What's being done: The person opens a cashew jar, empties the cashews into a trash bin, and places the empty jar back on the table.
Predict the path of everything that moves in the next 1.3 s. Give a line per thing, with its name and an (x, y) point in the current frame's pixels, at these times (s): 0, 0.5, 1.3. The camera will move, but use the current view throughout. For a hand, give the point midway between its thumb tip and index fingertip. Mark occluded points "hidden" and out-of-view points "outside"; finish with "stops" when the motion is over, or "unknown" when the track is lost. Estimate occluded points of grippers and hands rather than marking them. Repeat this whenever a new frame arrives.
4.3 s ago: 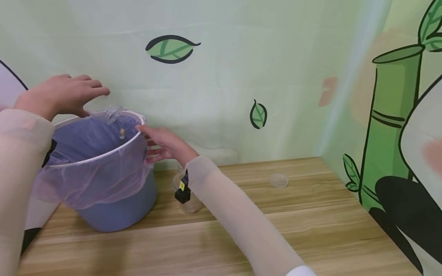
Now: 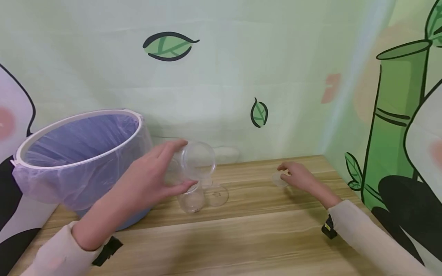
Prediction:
clear plastic jar: (191, 163) (219, 178) (238, 173)
small clear plastic lid: (280, 179) (278, 180) (258, 185)
left hand: (191, 161) (224, 180) (238, 170)
right hand: (272, 169) (270, 172) (256, 178)

